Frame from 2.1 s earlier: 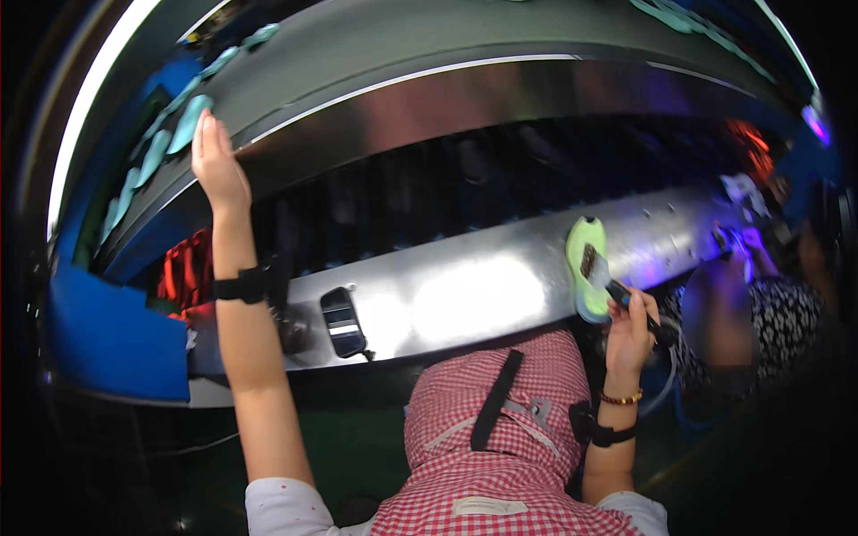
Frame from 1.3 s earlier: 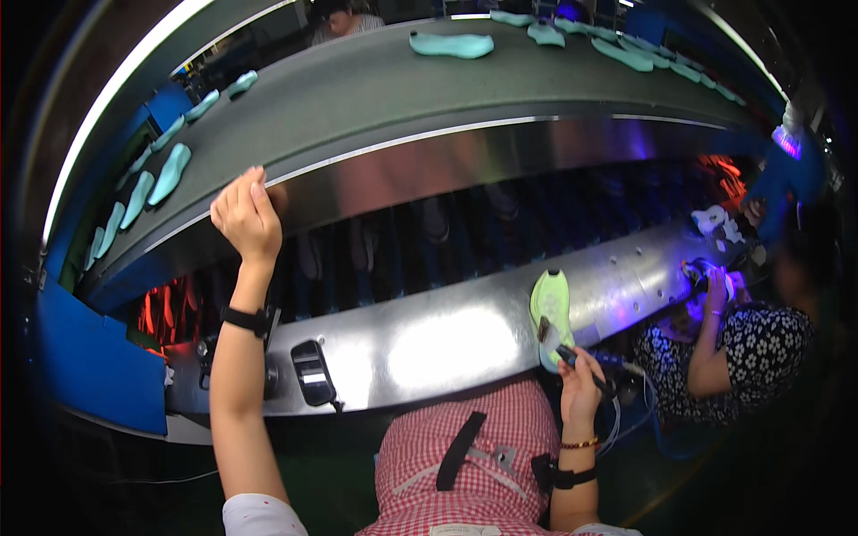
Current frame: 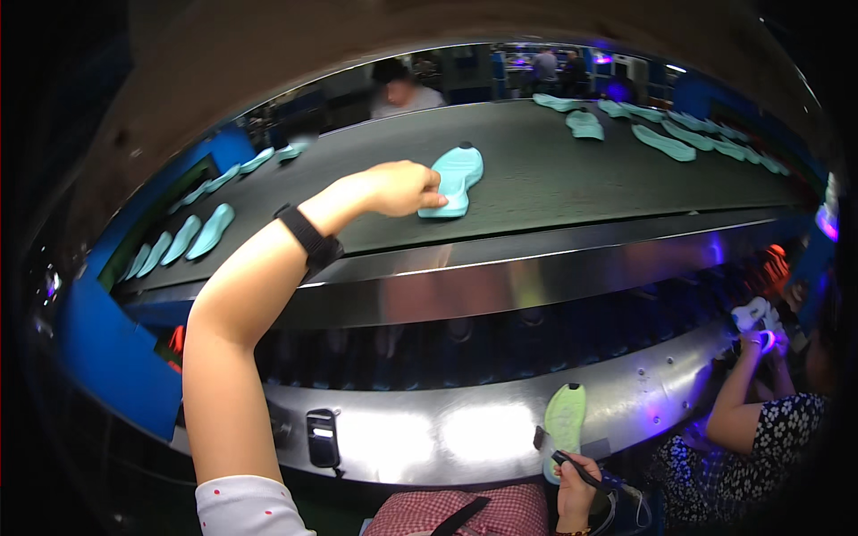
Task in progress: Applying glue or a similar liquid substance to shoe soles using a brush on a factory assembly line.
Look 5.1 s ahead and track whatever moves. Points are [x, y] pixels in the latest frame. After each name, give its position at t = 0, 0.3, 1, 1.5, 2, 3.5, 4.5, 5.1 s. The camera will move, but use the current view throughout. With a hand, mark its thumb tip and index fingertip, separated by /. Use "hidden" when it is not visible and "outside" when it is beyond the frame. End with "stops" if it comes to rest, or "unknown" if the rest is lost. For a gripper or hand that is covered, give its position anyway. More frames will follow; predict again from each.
turquoise shoe sole: [453, 181] [276, 293] [422, 490] [420, 495] [402, 476] [390, 442] [426, 500] [415, 487]
black-handled glue brush with tube: [570, 464] [561, 468] [484, 493] [456, 472] [454, 523] [448, 508] outside [466, 513]
left hand: [446, 202]/[427, 197] [277, 282]/[282, 278] [385, 453]/[447, 464] [385, 462]/[437, 466] [368, 452]/[418, 452] [345, 455]/[404, 435] [389, 484]/[423, 489] [370, 444]/[443, 460]
right hand: [565, 465]/[571, 457] [555, 468]/[563, 459] [488, 500]/[489, 485] [453, 473]/[453, 463] [440, 524]/[435, 510] [453, 517]/[447, 503] outside [461, 521]/[458, 505]

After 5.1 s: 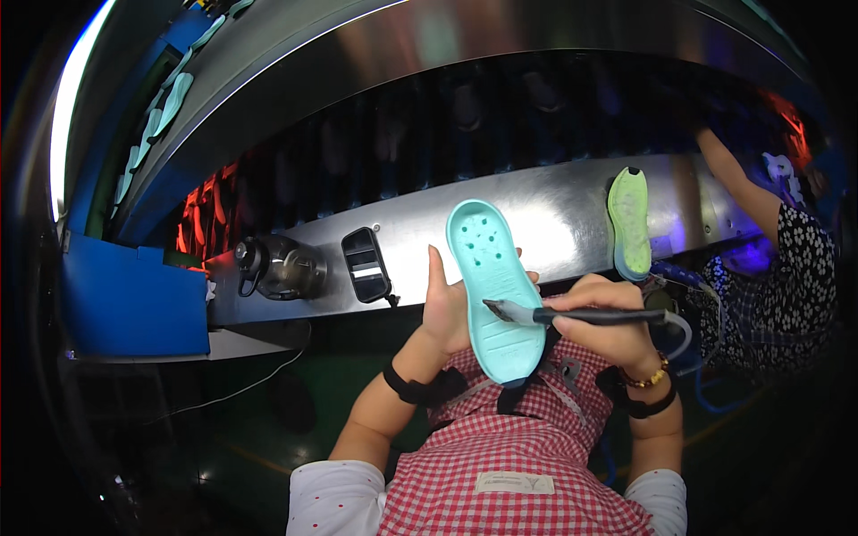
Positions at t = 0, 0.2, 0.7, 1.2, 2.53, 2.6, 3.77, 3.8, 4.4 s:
turquoise shoe sole: [495, 291] [491, 286] [473, 273] [454, 239] [547, 281] [550, 286] [535, 252] [535, 251] [515, 238]
black-handled glue brush with tube: [568, 315] [550, 313] [551, 370] [570, 312] [591, 355] [596, 346] [568, 277] [565, 276] [569, 242]
left hand: [425, 246]/[518, 249] [428, 255]/[512, 245] [407, 249]/[491, 226] [377, 239]/[465, 196] [513, 260]/[542, 254] [518, 267]/[544, 263] [505, 254]/[518, 235] [505, 254]/[519, 235] [493, 244]/[502, 221]
right hand: [563, 328]/[558, 305] [545, 325]/[543, 305] [538, 366]/[532, 346] [574, 327]/[564, 306] [587, 367]/[568, 357] [593, 362]/[572, 354] [547, 288]/[538, 284] [543, 285]/[536, 283] [548, 240]/[544, 246]

